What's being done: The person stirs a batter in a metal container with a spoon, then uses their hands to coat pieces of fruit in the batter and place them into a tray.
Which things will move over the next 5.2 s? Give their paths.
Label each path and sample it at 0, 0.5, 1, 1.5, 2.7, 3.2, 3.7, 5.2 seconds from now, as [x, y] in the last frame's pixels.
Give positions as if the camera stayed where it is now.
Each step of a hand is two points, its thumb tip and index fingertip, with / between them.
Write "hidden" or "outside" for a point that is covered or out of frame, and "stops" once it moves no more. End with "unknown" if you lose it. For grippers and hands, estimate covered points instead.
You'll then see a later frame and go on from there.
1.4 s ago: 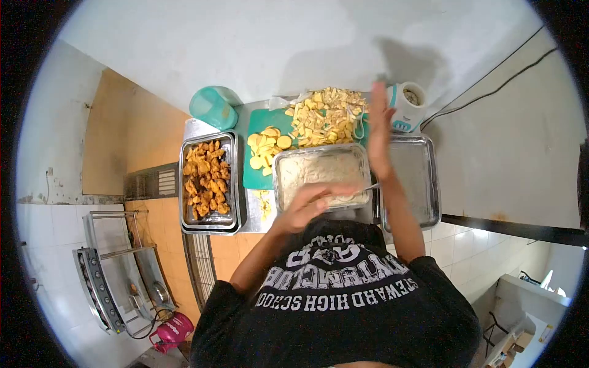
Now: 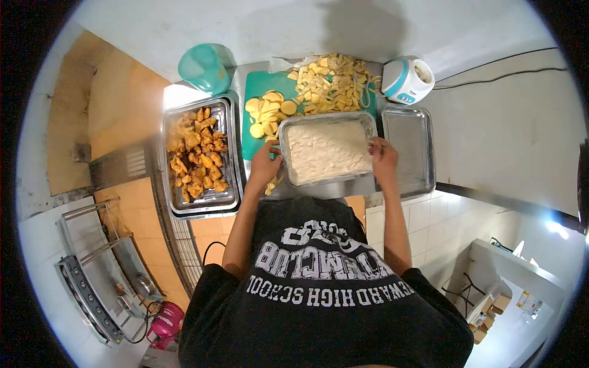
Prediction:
metal spoon: [369, 147] [358, 156] [327, 155] [349, 136] [343, 143] [378, 159] [356, 171] [369, 150]
left hand: [282, 154]/[280, 142] [282, 154]/[279, 137] [280, 155]/[277, 135] [280, 154]/[276, 130] [280, 152]/[280, 130] [282, 151]/[279, 140] [281, 151]/[280, 148] [283, 150]/[281, 149]
right hand: [376, 143]/[372, 138] [373, 153]/[368, 152] [329, 152]/[323, 148] [346, 136]/[343, 129] [344, 145]/[336, 137] [388, 157]/[382, 155] [358, 159]/[354, 164] [371, 139]/[367, 139]

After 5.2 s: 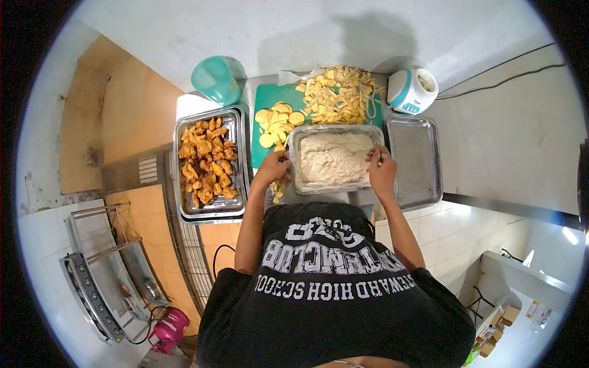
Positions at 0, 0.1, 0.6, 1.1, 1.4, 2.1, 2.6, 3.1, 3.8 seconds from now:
metal spoon: [372, 157] [367, 165] [361, 176] [359, 175] [322, 176] [323, 164] [312, 137] [299, 155] [314, 125]
right hand: [376, 149]/[373, 149] [371, 155]/[367, 154] [363, 170]/[361, 171] [363, 164]/[361, 170] [325, 166]/[322, 174] [321, 151]/[326, 163] [312, 121]/[314, 132] [293, 144]/[303, 153] [313, 108]/[312, 121]

